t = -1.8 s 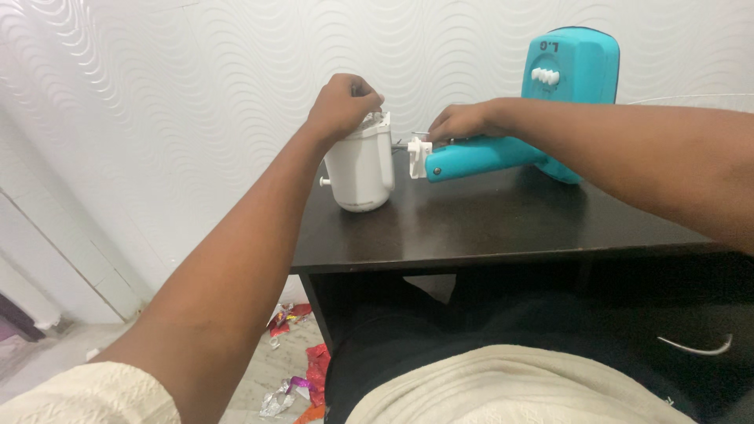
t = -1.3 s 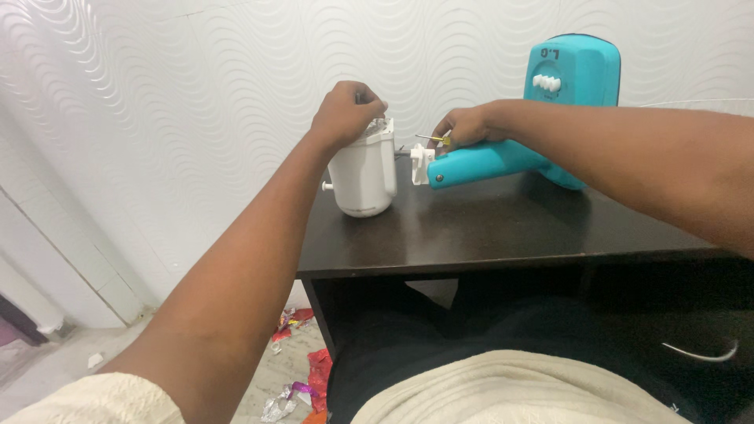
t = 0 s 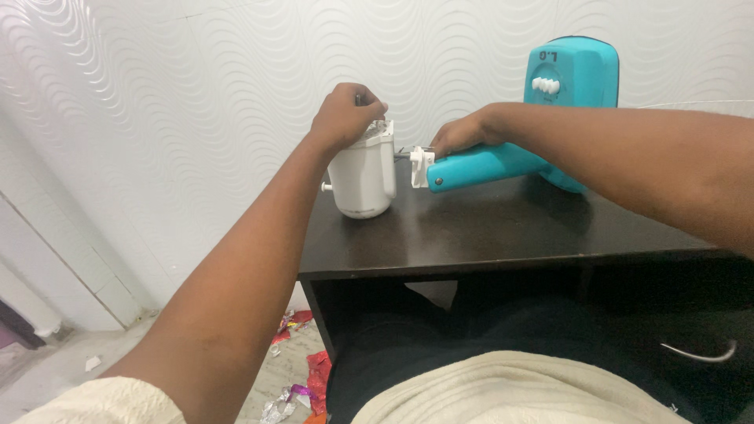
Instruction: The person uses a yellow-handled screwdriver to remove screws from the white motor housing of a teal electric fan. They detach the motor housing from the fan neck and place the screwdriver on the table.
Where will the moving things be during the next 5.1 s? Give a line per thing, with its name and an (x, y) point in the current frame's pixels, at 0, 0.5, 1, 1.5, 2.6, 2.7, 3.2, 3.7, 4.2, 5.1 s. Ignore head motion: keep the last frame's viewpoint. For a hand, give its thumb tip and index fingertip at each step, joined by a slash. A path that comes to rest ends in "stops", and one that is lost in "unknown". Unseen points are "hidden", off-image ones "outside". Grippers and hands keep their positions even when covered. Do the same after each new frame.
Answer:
teal fan stand with base: (533, 159) (535, 159) (532, 160) (532, 161) (541, 161) (541, 162) (541, 148) (538, 152) (544, 165) (551, 163)
yellow-handled screwdriver: hidden (444, 138) (436, 146) (442, 149) (440, 162) (440, 161) (431, 128) (426, 134) (441, 167) (436, 150)
left hand: (382, 108)/(374, 112) (382, 108)/(376, 112) (383, 108)/(376, 112) (383, 108)/(375, 111) (385, 109)/(378, 112) (383, 109)/(378, 111) (366, 107)/(363, 109) (374, 108)/(368, 112) (368, 107)/(364, 111) (392, 125)/(347, 100)
right hand: (432, 159)/(433, 159) (449, 163)/(442, 163) (437, 165)/(435, 167) (431, 154)/(435, 158) (445, 171)/(446, 179) (443, 174)/(444, 182) (435, 146)/(426, 149) (436, 152)/(420, 146) (447, 166)/(450, 176) (446, 156)/(447, 153)

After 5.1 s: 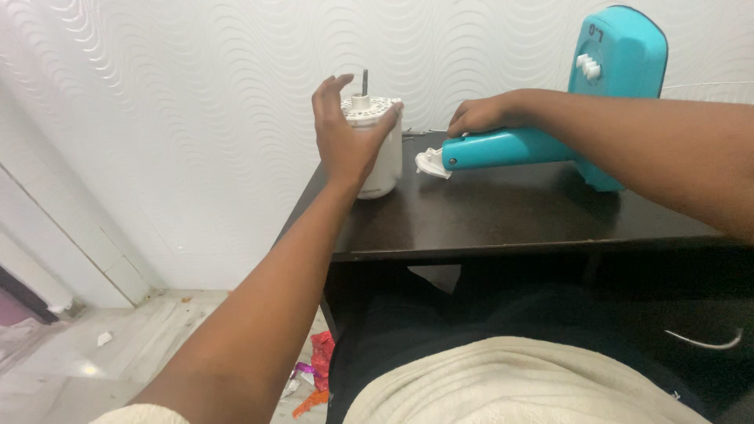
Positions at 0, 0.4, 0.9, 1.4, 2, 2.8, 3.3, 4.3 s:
white fan motor housing: (376, 151) (378, 132) (388, 134) (389, 128) (374, 142) stops
teal fan stand with base: (562, 146) (562, 152) (567, 151) (563, 156) (572, 141) (560, 126) stops
yellow-handled screwdriver: (443, 132) (443, 146) (446, 136) (448, 144) (447, 113) (454, 100) (439, 103) (442, 92)
left hand: (397, 105)/(352, 78) (404, 149)/(366, 73) (404, 156)/(399, 83) (401, 157)/(394, 91) (404, 138)/(399, 103) (432, 133)/(441, 141) (432, 135)/(443, 144) (433, 136)/(447, 146)
right hand: (453, 139)/(454, 136) (451, 151)/(455, 139) (454, 142)/(459, 132) (453, 152)/(456, 147) (454, 120)/(455, 121) (459, 115)/(441, 105) (448, 128)/(449, 118) (443, 122)/(451, 114)

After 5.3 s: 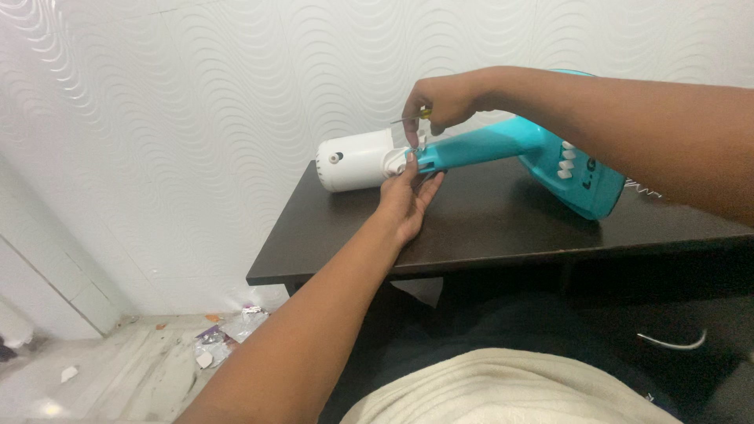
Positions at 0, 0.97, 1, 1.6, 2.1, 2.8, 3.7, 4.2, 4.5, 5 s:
teal fan stand with base: (530, 137) (530, 137) (530, 137) (533, 136) (535, 134) (531, 131) (545, 113) (509, 126) (509, 131) (499, 119)
yellow-handled screwdriver: (422, 113) (416, 104) (412, 109) (447, 37) (690, 93) outside (443, 133) (432, 133) (427, 131) (441, 152)
bolt with white knob: (422, 138) (423, 138) (423, 138) (432, 60) (664, 117) (659, 167) hidden hidden hidden hidden
left hand: (411, 153)/(423, 162) (411, 153)/(423, 161) (411, 153)/(423, 161) (411, 153)/(421, 158) (411, 155)/(421, 158) (409, 155)/(419, 157) (427, 156)/(416, 147) (452, 166)/(424, 140) (444, 163)/(424, 150) (436, 161)/(423, 158)
right hand: (437, 135)/(414, 138) (422, 127)/(416, 126) (418, 127)/(417, 126) (438, 73)/(418, 37) (660, 134)/(666, 123) outside (462, 167)/(435, 140) (466, 155)/(449, 152) (463, 152)/(451, 151) (445, 183)/(415, 135)

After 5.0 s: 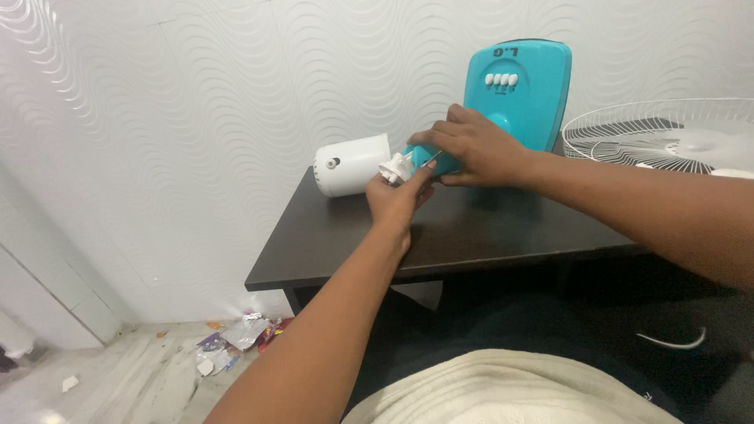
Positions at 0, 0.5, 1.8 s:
teal fan stand with base: (492, 122) (490, 153) (498, 144)
yellow-handled screwdriver: (436, 155) (416, 154) (422, 129)
left hand: (431, 164)/(419, 161) (408, 163)/(410, 167) (417, 169)/(413, 165)
right hand: (441, 185)/(410, 139) (439, 189)/(408, 169) (432, 125)/(418, 113)

